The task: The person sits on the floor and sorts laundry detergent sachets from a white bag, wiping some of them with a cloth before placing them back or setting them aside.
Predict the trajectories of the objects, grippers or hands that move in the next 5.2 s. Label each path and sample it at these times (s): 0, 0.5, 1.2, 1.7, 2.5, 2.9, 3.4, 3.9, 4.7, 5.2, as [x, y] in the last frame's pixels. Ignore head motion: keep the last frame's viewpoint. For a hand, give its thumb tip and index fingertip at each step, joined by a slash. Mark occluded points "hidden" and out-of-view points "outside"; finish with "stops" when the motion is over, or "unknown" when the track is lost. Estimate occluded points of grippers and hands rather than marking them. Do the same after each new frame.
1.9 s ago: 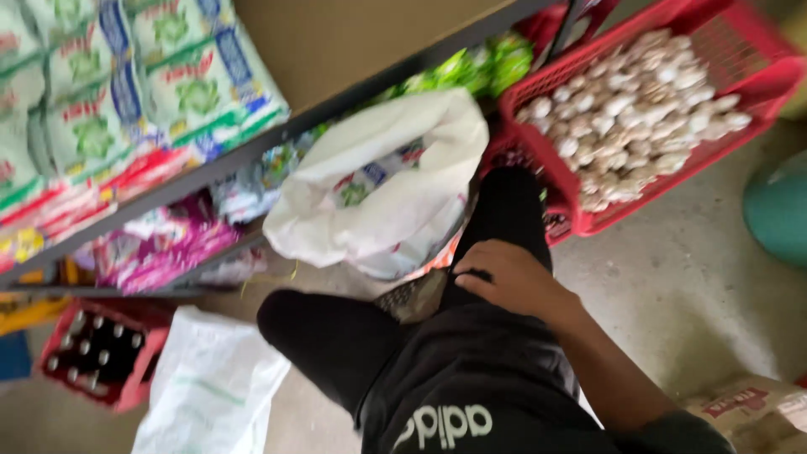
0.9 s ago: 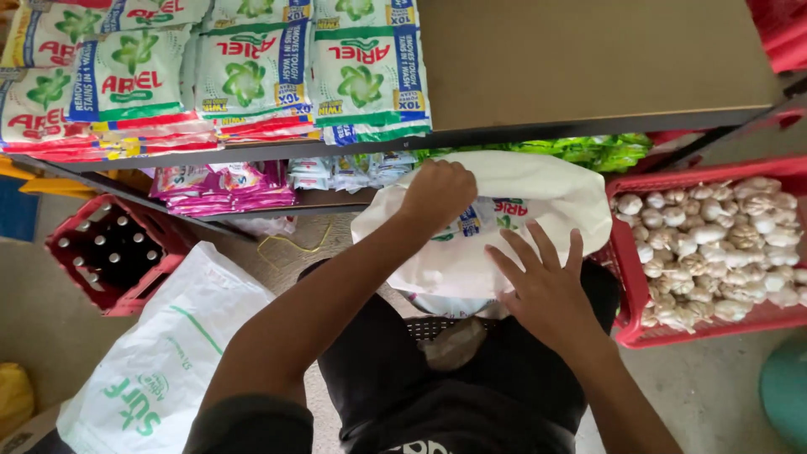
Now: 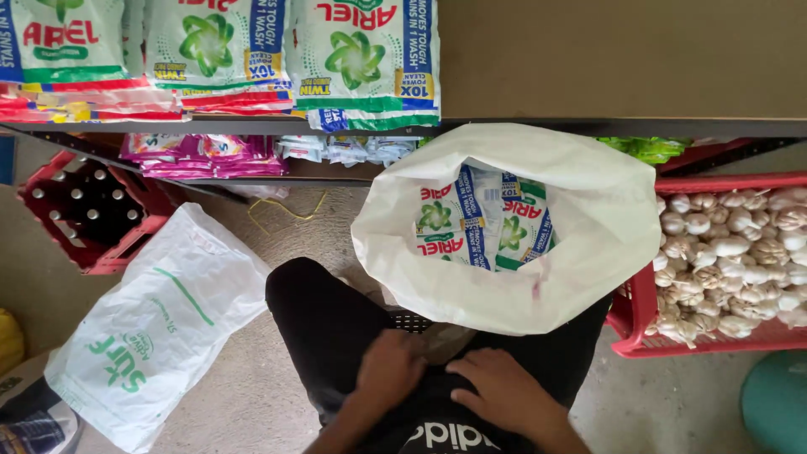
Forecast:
beige folded cloth: [444, 340] [449, 338] [456, 335] [459, 325] [489, 385] [478, 396] [530, 403] [532, 419] [509, 430] [493, 443]
left hand: [418, 356]/[418, 338] [446, 348]/[447, 323] [455, 356]/[455, 321] [457, 339]/[446, 316] [483, 394]/[494, 378] [468, 388]/[468, 347] [498, 449]/[501, 402] [499, 443]/[503, 435] outside/[517, 438] outside
right hand: [462, 400]/[456, 373] [452, 361]/[450, 352] [462, 346]/[477, 316] [531, 346]/[533, 322] [506, 381]/[494, 346] [482, 404]/[486, 362] [535, 412]/[551, 366] [554, 396]/[536, 368] [537, 378]/[509, 365] [497, 383]/[492, 373]

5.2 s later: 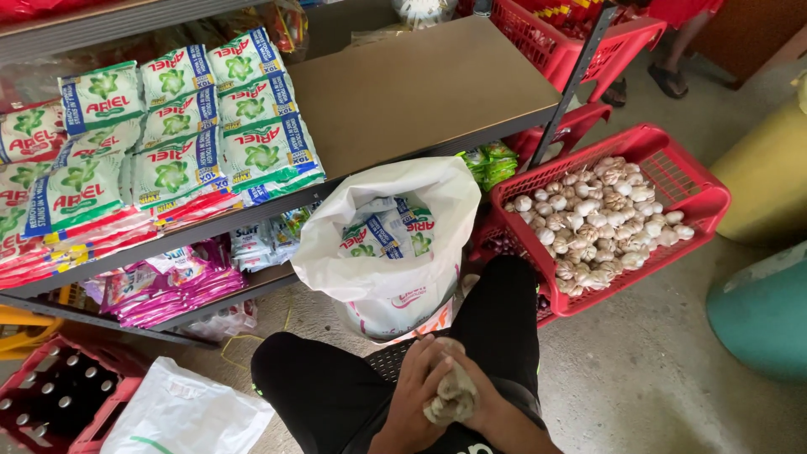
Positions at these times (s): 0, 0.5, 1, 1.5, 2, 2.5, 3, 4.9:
beige folded cloth: [450, 390] [400, 375] [323, 336] [293, 318] [308, 356] [365, 368] [350, 360] [422, 367]
left hand: [460, 399]/[454, 358] [393, 374]/[391, 346] [307, 338]/[335, 320] [283, 318]/[302, 301] [295, 348]/[312, 339] [358, 372]/[370, 362] [353, 363]/[350, 346] [432, 380]/[425, 349]
right hand: [447, 358]/[439, 350] [450, 352]/[442, 347] [475, 269]/[466, 278] [401, 238]/[390, 232] [387, 241]/[376, 216] [386, 236]/[381, 217] [382, 246]/[374, 217] unknown

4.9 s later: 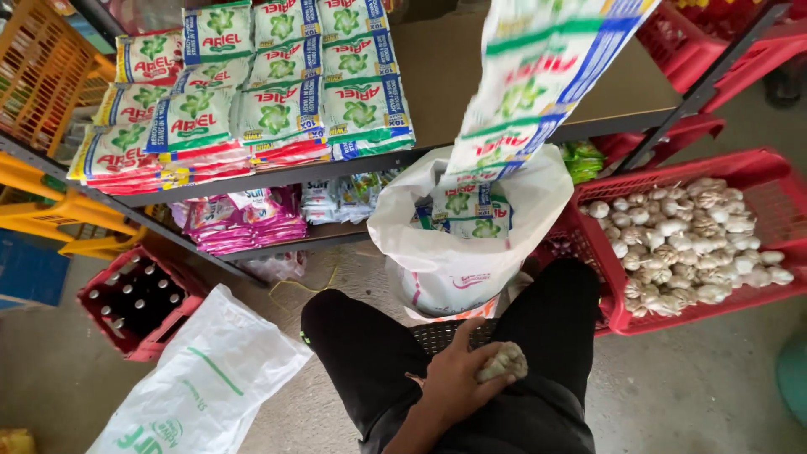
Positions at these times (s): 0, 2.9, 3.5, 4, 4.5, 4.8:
beige folded cloth: [501, 363] [426, 351] [427, 366] [404, 364] [434, 362] [435, 342]
strip of green Ariel sachets: hidden hidden [490, 245] [480, 291] [468, 297] [471, 309]
left hand: [509, 379]/[506, 346] [442, 350]/[448, 304] [444, 344]/[454, 338] [424, 334]/[405, 307] [425, 327]/[428, 328] [429, 324]/[423, 304]

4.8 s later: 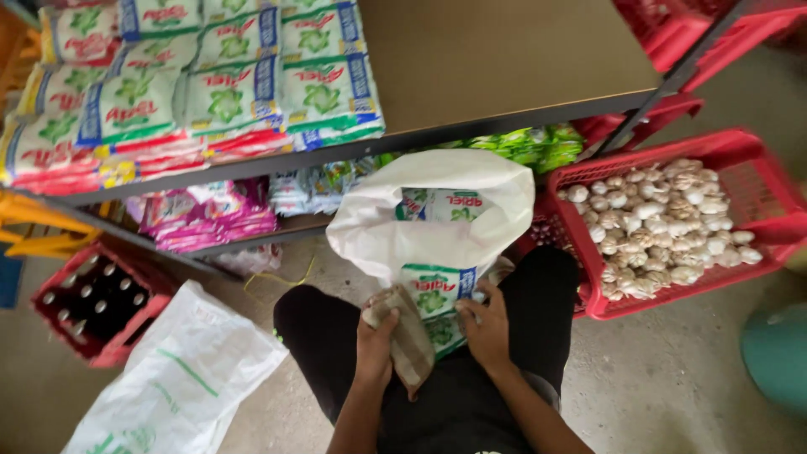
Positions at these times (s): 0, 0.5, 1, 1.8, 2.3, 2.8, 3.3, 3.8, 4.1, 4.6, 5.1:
beige folded cloth: [402, 337] [421, 325] [407, 321] [443, 344] [480, 323] [466, 343] [470, 327] [458, 341] [454, 338] [445, 348] [431, 338]
strip of green Ariel sachets: [439, 300] [446, 308] [445, 281] [441, 265] stops
left hand: [395, 318]/[389, 298] [421, 308]/[410, 287] [407, 320]/[397, 292] [442, 330]/[440, 308] [454, 324]/[450, 308] [442, 302]/[449, 307] [466, 350]/[440, 315] [458, 351]/[443, 312] [452, 350]/[439, 318] [422, 327]/[423, 304] [419, 320]/[409, 286]
right hand: [459, 310]/[459, 304] [462, 308]/[475, 292] [454, 230]/[460, 214] [457, 352]/[451, 326] [474, 343]/[485, 304] [462, 352]/[463, 316] [480, 333]/[477, 302] [461, 353]/[457, 307] [462, 355]/[460, 324] [483, 338]/[461, 311] [446, 336]/[442, 323]

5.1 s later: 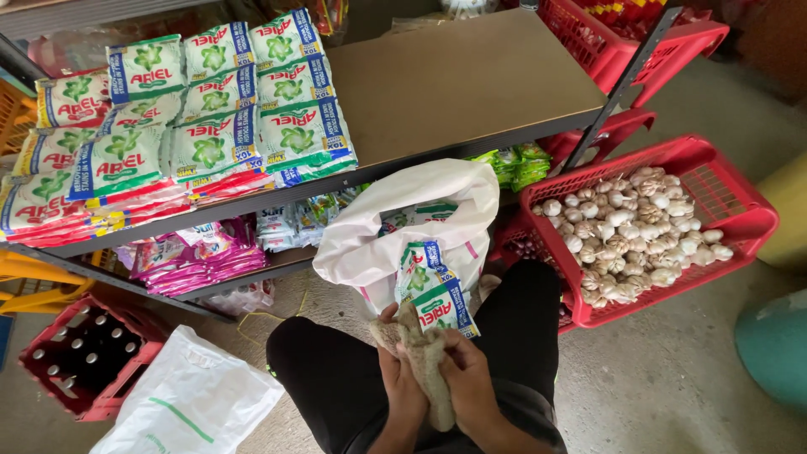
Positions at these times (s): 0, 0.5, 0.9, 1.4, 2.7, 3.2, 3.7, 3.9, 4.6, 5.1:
beige folded cloth: [420, 358] [413, 346] [420, 343] [426, 362] [414, 336] [416, 328] [443, 328] [380, 319] [407, 296] [409, 346]
strip of green Ariel sachets: [434, 290] [434, 290] [434, 290] [434, 290] [434, 290] [434, 290] [434, 290] [434, 290] [430, 315] [467, 325]
left hand: [406, 340]/[394, 308] [393, 341]/[385, 308] [408, 338]/[400, 308] [385, 341]/[417, 316] [378, 327]/[410, 295] [420, 337]/[420, 312] [449, 347]/[430, 317] [396, 316]/[385, 315] [423, 295]/[402, 288] [423, 335]/[422, 319]
right hand: [435, 355]/[430, 343] [431, 364]/[424, 349] [432, 361]/[430, 325] [435, 364]/[422, 330] [430, 366]/[427, 333] [445, 347]/[454, 311] [438, 337]/[441, 317] [469, 300]/[464, 288] [426, 272]/[438, 259] [522, 284]/[478, 302]

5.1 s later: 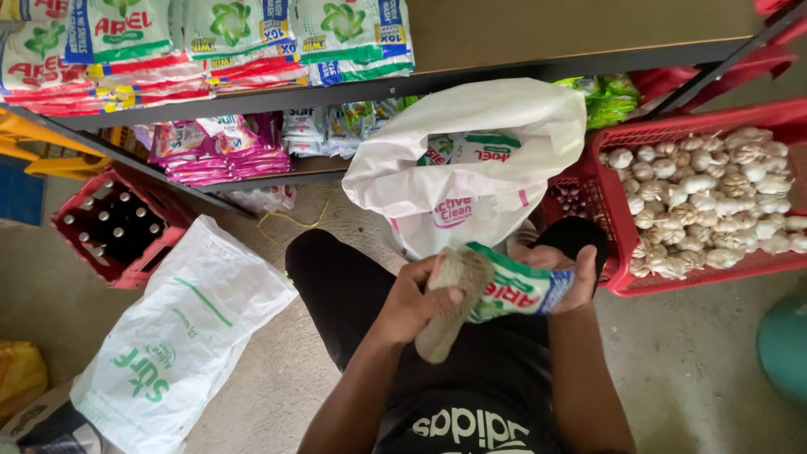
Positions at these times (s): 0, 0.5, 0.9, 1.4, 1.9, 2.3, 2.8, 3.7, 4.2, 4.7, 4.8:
beige folded cloth: [451, 300] [430, 253] [489, 279] [452, 240] [448, 239] [510, 283] [527, 306] [511, 266] [459, 238] [450, 232] [451, 237]
strip of green Ariel sachets: [514, 285] [486, 285] [491, 266] [479, 295] [478, 291] [455, 273] [472, 273] [466, 282] [492, 280] [482, 285] [489, 275]
left hand: [470, 293]/[470, 273] [459, 257]/[425, 227] [493, 298]/[486, 277] [458, 253]/[449, 234] [454, 254]/[450, 232] [502, 305]/[507, 274] [515, 327]/[526, 295] [511, 279]/[513, 246] [469, 248]/[460, 224] [461, 242]/[452, 217] [457, 250]/[449, 230]
right hand: [589, 252]/[531, 261] [530, 280]/[491, 267] [557, 268]/[509, 256] [523, 283]/[479, 272] [528, 278]/[485, 267] [539, 282]/[479, 267] [544, 271]/[526, 291] [558, 279]/[496, 273] [557, 260]/[509, 251] [544, 263]/[501, 257] [551, 259]/[508, 249]

